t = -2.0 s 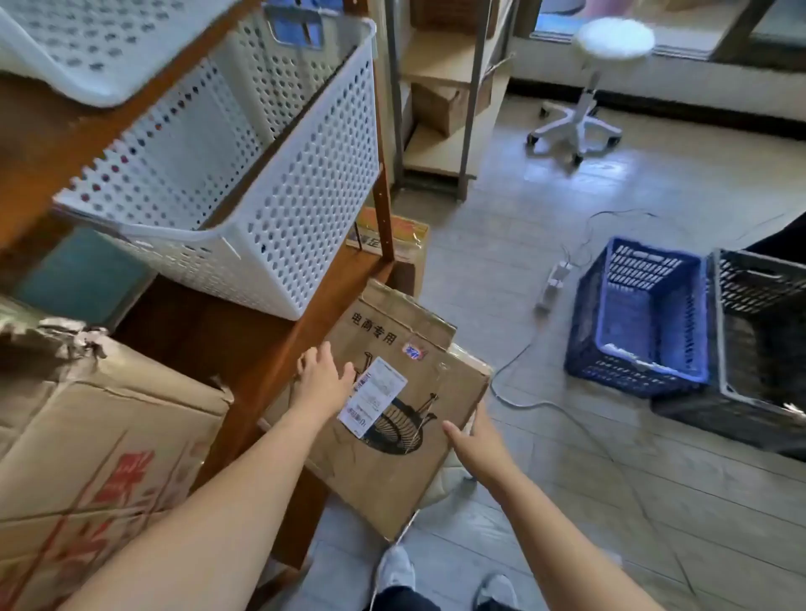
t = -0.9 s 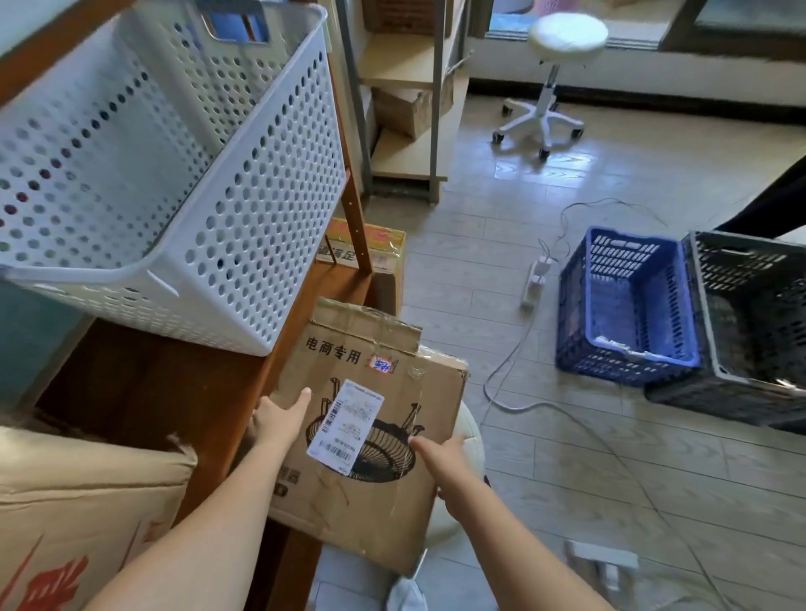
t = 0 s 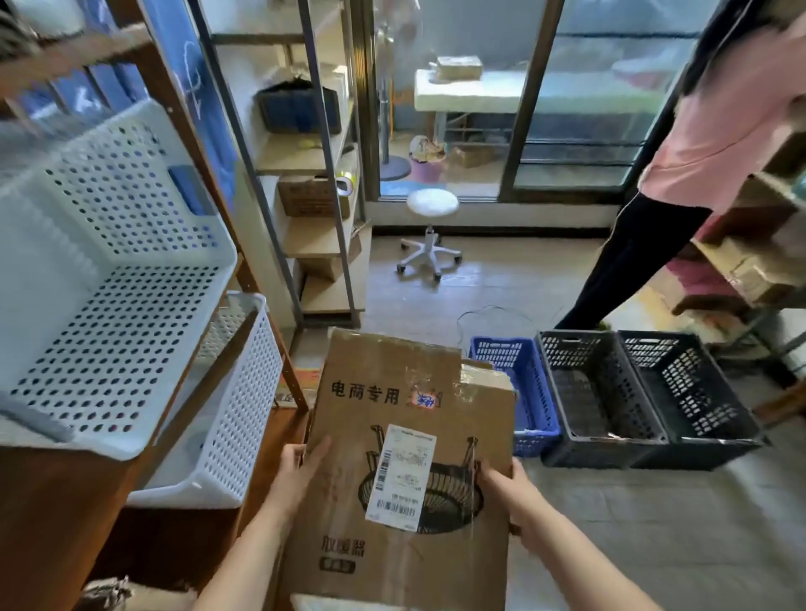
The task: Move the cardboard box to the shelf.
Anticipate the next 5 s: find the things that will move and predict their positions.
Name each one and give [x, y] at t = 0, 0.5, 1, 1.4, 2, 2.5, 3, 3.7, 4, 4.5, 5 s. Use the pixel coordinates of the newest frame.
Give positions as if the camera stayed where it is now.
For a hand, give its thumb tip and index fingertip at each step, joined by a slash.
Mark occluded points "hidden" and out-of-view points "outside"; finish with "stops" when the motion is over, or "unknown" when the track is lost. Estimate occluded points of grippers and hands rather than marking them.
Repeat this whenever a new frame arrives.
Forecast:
flat cardboard box with heater print and white label: [405, 472] [485, 338] [527, 274] [491, 223] [465, 150] [439, 112] [421, 72] [400, 59] [381, 21] [311, 20] [276, 1]
left hand: [334, 432]/[319, 450] [433, 306]/[435, 314] [489, 231]/[502, 241] [440, 177]/[459, 185] [413, 100]/[428, 114] [398, 58]/[406, 74] [381, 28]/[388, 39] [364, 16]/[364, 28] outside outside outside
right hand: [478, 452]/[492, 453] [621, 311]/[598, 324] [661, 233]/[630, 248] [589, 175]/[573, 193] [530, 94]/[517, 118] [489, 62]/[477, 83] [463, 23]/[456, 46] [429, 12]/[422, 36] outside/[410, 6] outside outside

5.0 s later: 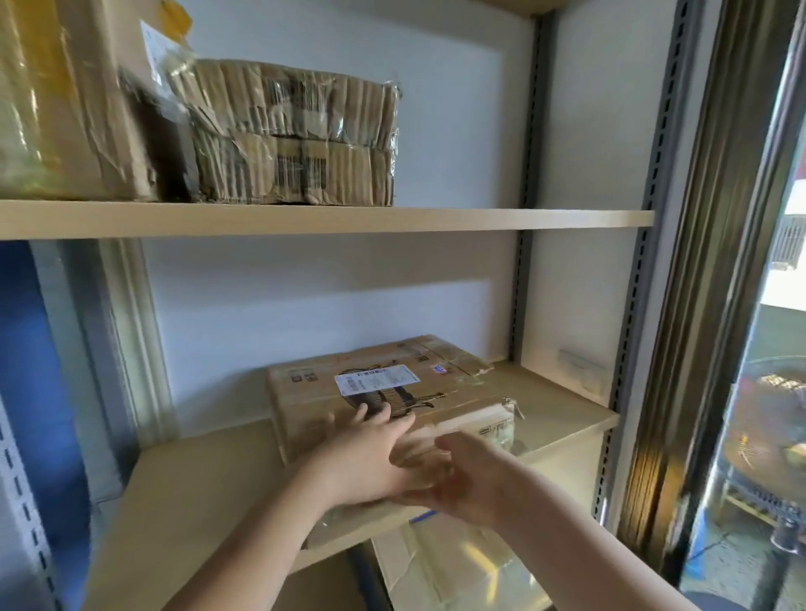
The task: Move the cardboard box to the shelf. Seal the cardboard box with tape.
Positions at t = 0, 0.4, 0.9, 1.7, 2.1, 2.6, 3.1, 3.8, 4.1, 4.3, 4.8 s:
flat cardboard box with heater print and white label: [384, 403] [369, 415] [343, 433] stops
left hand: [439, 470]/[414, 408] [365, 463]/[372, 422] [332, 484]/[330, 436] outside/[270, 597] outside outside outside outside outside outside outside
right hand: [434, 461]/[408, 465] [508, 401]/[506, 422] [447, 405]/[455, 415] [328, 471]/[323, 450] outside outside outside outside outside outside outside

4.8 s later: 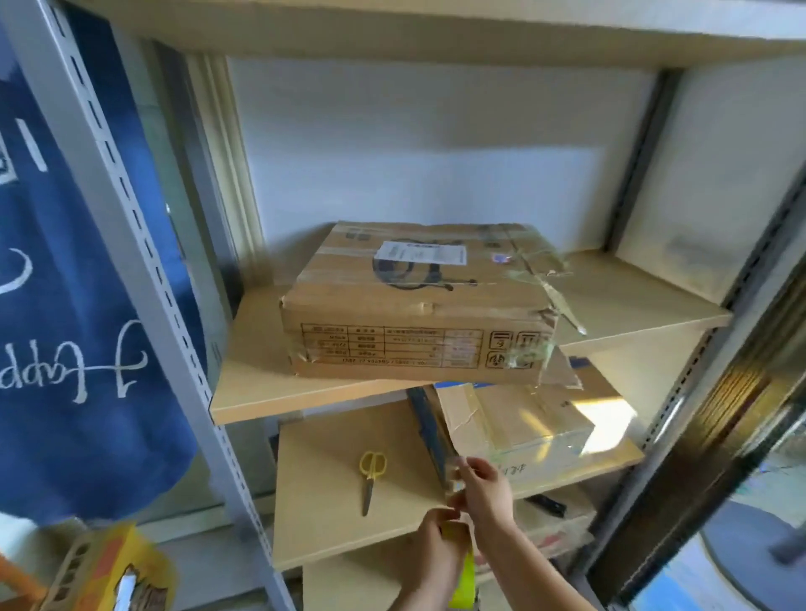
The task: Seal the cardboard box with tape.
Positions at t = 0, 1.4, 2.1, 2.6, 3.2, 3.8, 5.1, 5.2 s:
flat cardboard box with heater print and white label: [426, 292] [413, 305] [416, 315] [412, 308] stops
yellow-green tape roll: [462, 573] [638, 332] [636, 372] [628, 382] [592, 384] [583, 381] [552, 383] [552, 381]
left hand: [469, 527]/[466, 520] [558, 293]/[574, 287] [534, 330]/[562, 311] [678, 357]/[605, 319] [610, 330]/[513, 324] [643, 342]/[512, 333] [602, 374]/[546, 328] [612, 366]/[553, 317]
right hand: [461, 462]/[451, 469] [580, 243]/[569, 253] [566, 276]/[554, 287] [534, 281]/[533, 291] [509, 273]/[481, 248] [488, 292]/[463, 274] [527, 350]/[469, 300] [522, 333]/[468, 299]

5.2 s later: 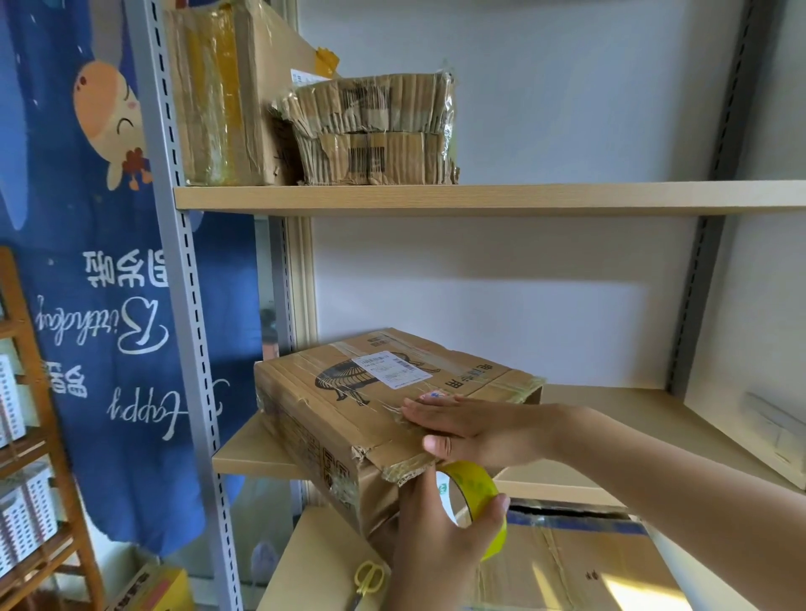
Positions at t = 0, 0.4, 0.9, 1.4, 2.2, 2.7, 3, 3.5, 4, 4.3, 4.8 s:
flat cardboard box with heater print and white label: [384, 407] [384, 407] [384, 407] [384, 407] [384, 407] [384, 407] [390, 396] [397, 401] [415, 392] [396, 365] [384, 377]
yellow-green tape roll: [470, 509] [447, 502] [458, 508] [458, 508] [458, 508] [458, 508] [458, 508] [489, 429] [454, 387] [417, 345] [397, 388]
yellow-handled scissors: [364, 588] [364, 588] [364, 588] [364, 588] outside outside [545, 482] [553, 406] [486, 410] [457, 349] [426, 351]
left hand: [514, 504]/[460, 437] [482, 501]/[429, 447] outside/[317, 594] [346, 600]/[323, 600] outside [444, 580]/[457, 557] [387, 459]/[460, 429] [469, 386]/[497, 366] [438, 342]/[472, 321] [420, 289]/[413, 286] [384, 294]/[353, 305]
right hand: [427, 446]/[403, 407] [444, 448]/[414, 406] [342, 606]/[320, 581] outside outside outside [511, 500]/[513, 523] [520, 417]/[501, 418] [450, 427]/[453, 419] [431, 367]/[425, 367] [408, 368]/[414, 392]

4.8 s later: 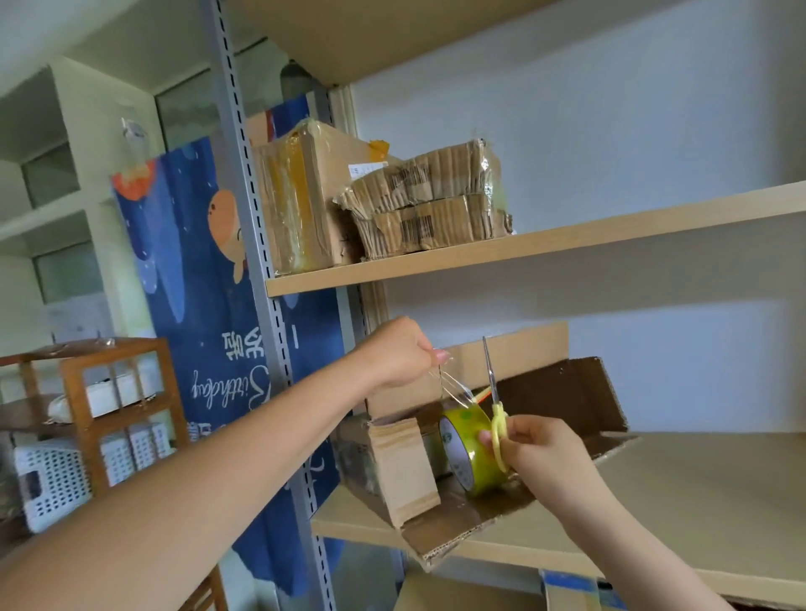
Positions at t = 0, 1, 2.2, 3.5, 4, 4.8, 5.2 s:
flat cardboard box with heater print and white label: [460, 435] [436, 461] [401, 466] stops
yellow-green tape roll: [471, 448] [395, 504] [380, 510] outside outside outside [345, 586]
yellow-handled scissors: [497, 406] [422, 461] [402, 475] [402, 563] [411, 572] [433, 543] [409, 435]
left hand: [446, 351]/[415, 367] [393, 460]/[395, 418] [387, 479]/[373, 470] [391, 571]/[395, 580] [391, 588]/[397, 596] [298, 550]/[323, 550] [344, 520]/[363, 499]
right hand: [479, 427]/[489, 452] [406, 484]/[415, 510] [414, 482]/[416, 484] [377, 579]/[432, 592] [400, 590]/[435, 600] [423, 575]/[456, 586] [400, 454]/[425, 467]

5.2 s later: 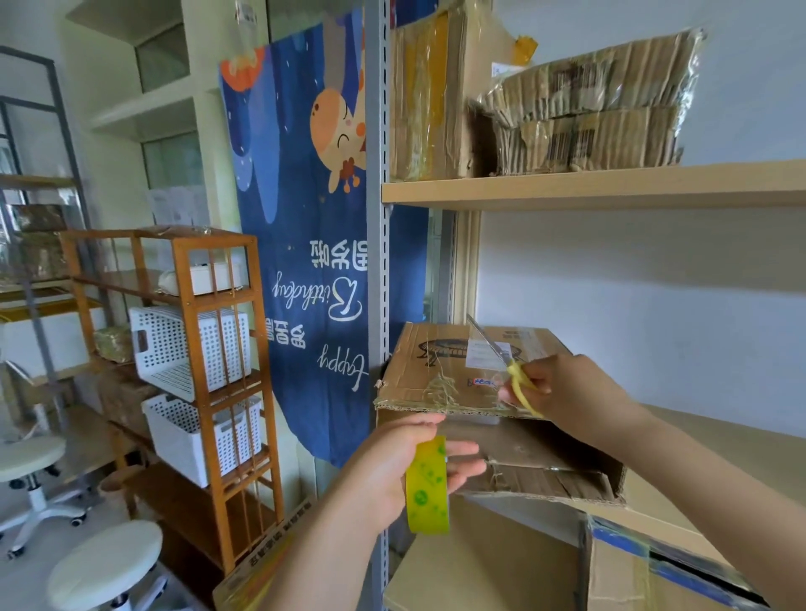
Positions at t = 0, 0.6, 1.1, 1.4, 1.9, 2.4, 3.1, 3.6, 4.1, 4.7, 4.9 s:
yellow-green tape roll: [427, 485] [454, 461] [456, 517] [502, 544] [536, 524] [600, 542] outside outside outside stops
yellow-handled scissors: [513, 367] [504, 382] [643, 366] [684, 449] [716, 473] stops
left hand: [438, 429]/[455, 415] [466, 435]/[473, 402] [472, 514]/[488, 429] [522, 544]/[512, 432] [559, 532]/[533, 423] [625, 565]/[607, 441] outside [755, 567]/[778, 591] [602, 482]/[606, 470] [432, 419]/[444, 381] [431, 402]/[442, 386]
right hand: [500, 383]/[521, 402] [500, 400]/[531, 408] [631, 389]/[630, 388] [708, 467]/[702, 479] [551, 459]/[556, 461] [617, 496]/[618, 509] [798, 543]/[757, 524] [700, 502]/[719, 476] [632, 413]/[621, 387] [604, 439]/[572, 400] [582, 430]/[630, 352]

